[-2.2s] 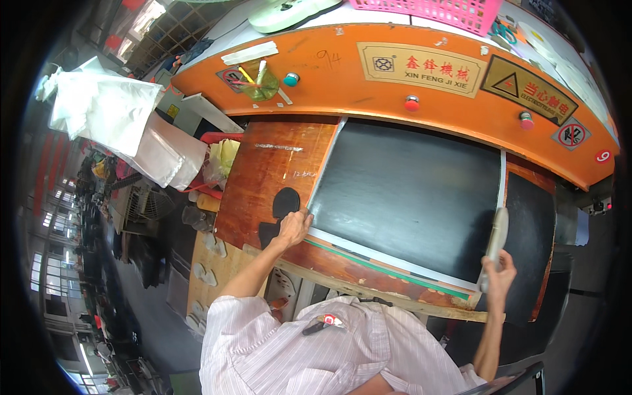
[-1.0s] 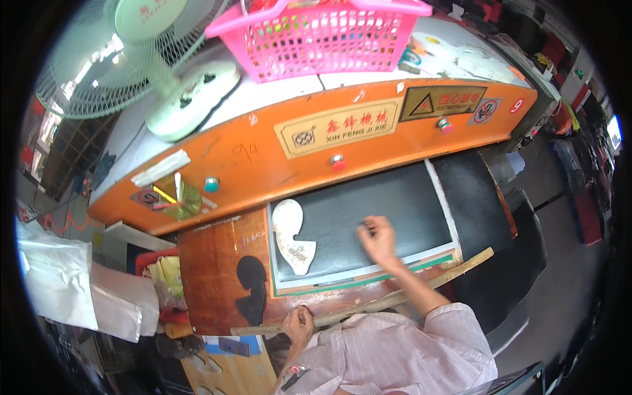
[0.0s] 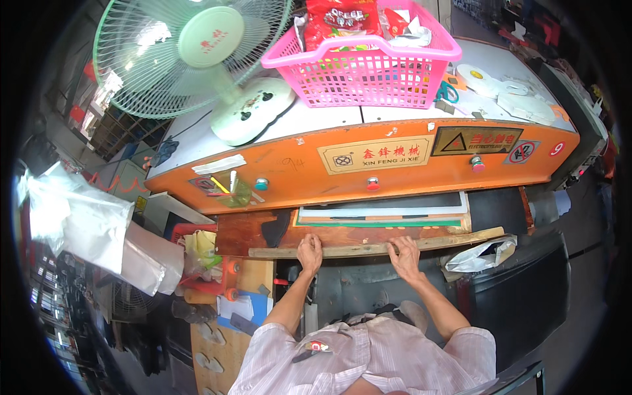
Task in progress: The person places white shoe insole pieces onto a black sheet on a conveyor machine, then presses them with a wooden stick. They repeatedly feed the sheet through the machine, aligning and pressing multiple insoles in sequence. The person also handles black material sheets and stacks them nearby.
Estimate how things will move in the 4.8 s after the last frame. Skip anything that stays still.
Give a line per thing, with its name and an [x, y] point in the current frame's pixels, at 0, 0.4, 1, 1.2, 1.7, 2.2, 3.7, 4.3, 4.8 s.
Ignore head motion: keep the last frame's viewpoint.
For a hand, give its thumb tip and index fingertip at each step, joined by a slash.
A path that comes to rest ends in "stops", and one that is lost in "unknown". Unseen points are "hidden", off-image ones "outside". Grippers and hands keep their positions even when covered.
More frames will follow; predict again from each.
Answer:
white insole-shaped cutting die: [310, 234] [310, 234] [299, 254] [301, 260] [351, 262] [361, 261] [368, 236] [375, 223] [376, 222]
wooden sliding table with handle bar: [365, 225] [363, 227] [341, 269] [341, 269] [341, 269] [341, 269] [341, 269] [341, 269] [353, 251]
black insole cutout: hidden hidden hidden hidden [337, 265] [325, 273] [272, 270] [281, 259] [277, 262]
left hand: [316, 236]/[316, 239] [322, 242]/[322, 244] [313, 271]/[306, 262] [315, 286]/[307, 277] [326, 283]/[330, 273] [316, 279]/[306, 268] [266, 287]/[263, 272] [290, 278]/[265, 265] [311, 286]/[303, 276]
right hand: [391, 244]/[393, 241] [385, 247]/[389, 245] [322, 276]/[331, 254] [330, 288]/[336, 268] [374, 282]/[379, 266] [372, 290]/[376, 275] [286, 246]/[283, 243] [380, 241]/[393, 222] [378, 242]/[388, 224]

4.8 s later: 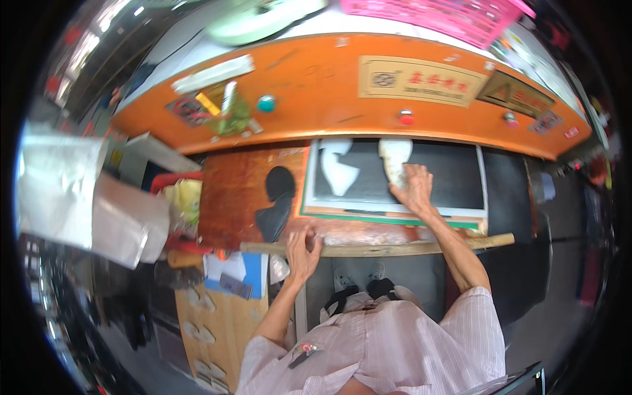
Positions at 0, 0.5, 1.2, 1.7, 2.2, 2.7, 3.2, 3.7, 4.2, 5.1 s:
white insole-shaped cutting die: [396, 164] [501, 204] [503, 240] stops
large black material sheet: [397, 173] [397, 173] [402, 174] [415, 197] [400, 191] [421, 263] [400, 219] [405, 227] [379, 181] [391, 176]
wooden sliding table with handle bar: [370, 196] [393, 191] [400, 202] [400, 202] [400, 202] [400, 202] [400, 202] [400, 202] [384, 200] [371, 197]
left hand: [316, 238]/[306, 226] [346, 235]/[346, 236] [371, 245]/[365, 228] [414, 269]/[432, 256] [374, 319]/[390, 310] [166, 291]/[157, 262] [279, 204]/[275, 200] [274, 206]/[274, 203] [338, 241]/[339, 236] [353, 254]/[352, 244]
right hand: [394, 189]/[406, 168] [483, 220]/[497, 212] [472, 206]/[475, 217] [490, 251]/[477, 258] [485, 163]/[477, 168] [592, 235]/[579, 234] [454, 248]/[454, 258] [452, 290]/[450, 287] [457, 195]/[468, 186] [420, 213]/[420, 192]

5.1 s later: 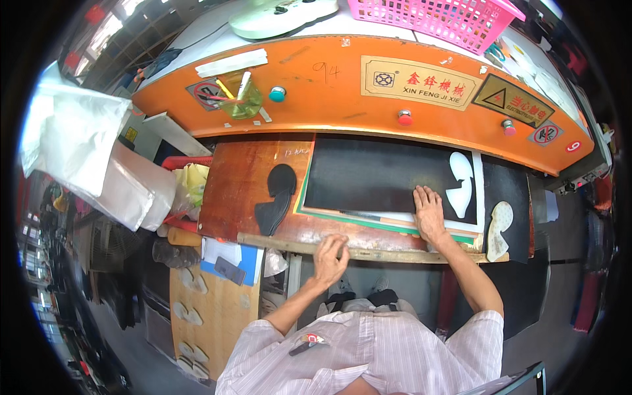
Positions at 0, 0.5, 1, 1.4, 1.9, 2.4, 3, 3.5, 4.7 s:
white insole-shaped cutting die: [499, 230] [499, 230] [499, 230] [491, 242] [494, 242] [357, 187] [330, 174] [340, 141] [340, 141]
large black material sheet: [390, 178] [391, 186] [400, 185] [399, 188] [396, 192] stops
wooden sliding table with handle bar: [370, 197] [371, 207] [371, 207] [371, 207] [371, 207] [371, 207] [371, 207] [372, 186] [364, 182]
left hand: [346, 243]/[345, 234] [328, 212]/[315, 193] [323, 215]/[313, 194] [324, 214]/[315, 194] [304, 226]/[303, 213] [311, 228]/[311, 216] [311, 238]/[311, 227] [318, 198]/[319, 195] [323, 194]/[321, 191]
right hand: [416, 212]/[417, 190] [411, 225]/[422, 202] [403, 239]/[415, 218] [471, 252]/[489, 240] [477, 256]/[492, 248] [354, 218]/[367, 197] [323, 207]/[335, 188] [494, 125]/[492, 132] [397, 194]/[402, 197]

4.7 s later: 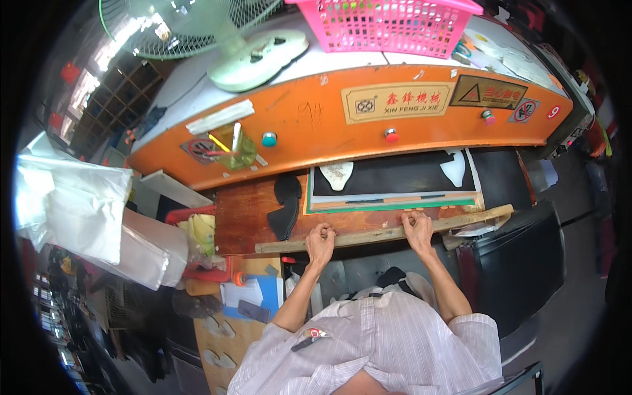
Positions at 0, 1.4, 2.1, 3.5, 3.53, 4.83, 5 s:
white insole-shaped cutting die: [337, 174] [379, 208] [374, 201] hidden hidden [367, 194] [370, 205]
wooden sliding table with handle bar: [365, 202] [373, 228] [373, 228] [381, 185] [381, 185] [389, 210] [389, 210]
black insole cutout: hidden [347, 220] [287, 243] [329, 204] [330, 204] [331, 242] [333, 242]
left hand: [330, 226]/[327, 223] [338, 229]/[331, 230] [287, 234]/[290, 228] [324, 206]/[315, 192] [324, 204]/[314, 191] [319, 241]/[321, 238] [322, 232]/[325, 235]
right hand: [399, 213]/[404, 215] [381, 241]/[383, 224] [375, 235]/[378, 220] [470, 128]/[471, 132] [474, 129]/[475, 133] [362, 227]/[375, 201] [364, 239]/[377, 215]

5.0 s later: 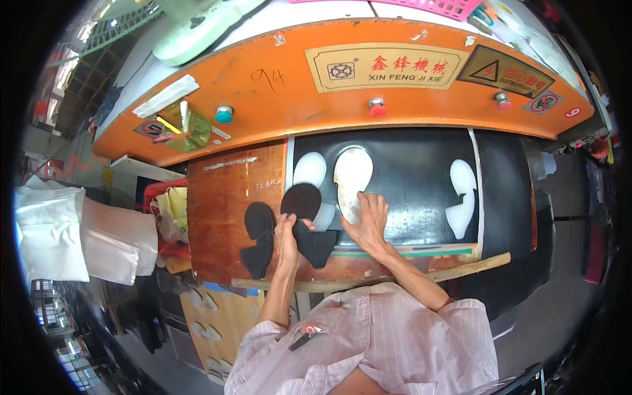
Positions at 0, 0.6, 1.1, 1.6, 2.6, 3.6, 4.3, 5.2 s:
white insole-shaped cutting die: [352, 183] [406, 194] [391, 179] [399, 147] [399, 147] [405, 213] [466, 211] [468, 238]
large black material sheet: [390, 186] [390, 186] [390, 186] [390, 186] [390, 186] [390, 186] [411, 208] [386, 211]
wooden sliding table with handle bar: [360, 202] [360, 202] [360, 202] [368, 176] [368, 152] [361, 210] stops
black insole cutout: [307, 224] [329, 219] [312, 262] [313, 207] [311, 169] [355, 233] [393, 228] [405, 248]
left hand: [294, 214]/[298, 216] [320, 209]/[326, 217] [301, 259]/[309, 263] [307, 204]/[313, 210] [303, 163]/[306, 172] [348, 224]/[353, 236] [397, 255]/[398, 222] [402, 287]/[412, 253]
right hand: [344, 219]/[360, 193] [398, 231]/[409, 206] [390, 213]/[399, 189] [421, 144]/[429, 136] [397, 177]/[402, 170] [399, 243]/[412, 223] [451, 234]/[466, 217] [426, 278]/[411, 267]

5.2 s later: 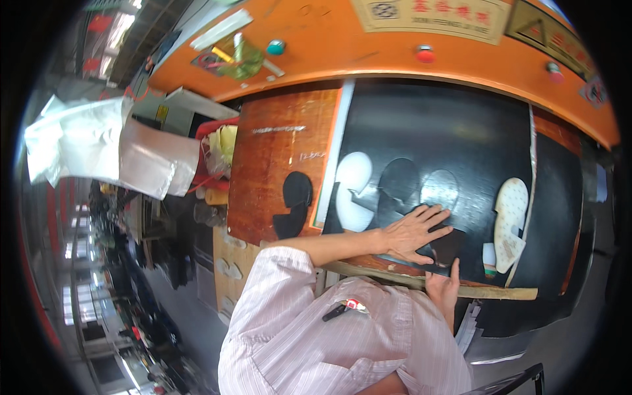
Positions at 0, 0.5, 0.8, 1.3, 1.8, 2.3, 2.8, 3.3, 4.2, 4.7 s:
black insole cutout: [442, 217] [397, 131] [367, 136] [398, 183] [279, 142] [292, 215] [295, 200] [291, 194] [290, 186] [290, 202]
black insole cutout: [398, 197] [398, 197] [398, 197] [396, 187] [280, 145] [296, 217] hidden hidden hidden hidden
left hand: [431, 260]/[449, 225] [389, 118]/[413, 141] [375, 159]/[389, 147] [390, 191]/[405, 186] [260, 142]/[282, 132] [277, 240]/[277, 233] [310, 228]/[280, 211] [307, 213]/[279, 199] [313, 180]/[278, 166] [389, 249]/[394, 221]
right hand: [457, 258]/[445, 243] [454, 259]/[439, 254] [402, 256]/[390, 263] [408, 247]/[393, 241] [371, 235]/[370, 227] [314, 197]/[313, 181] [322, 179]/[323, 161] [494, 233]/[520, 216] [497, 231]/[519, 215] [492, 237]/[514, 218]

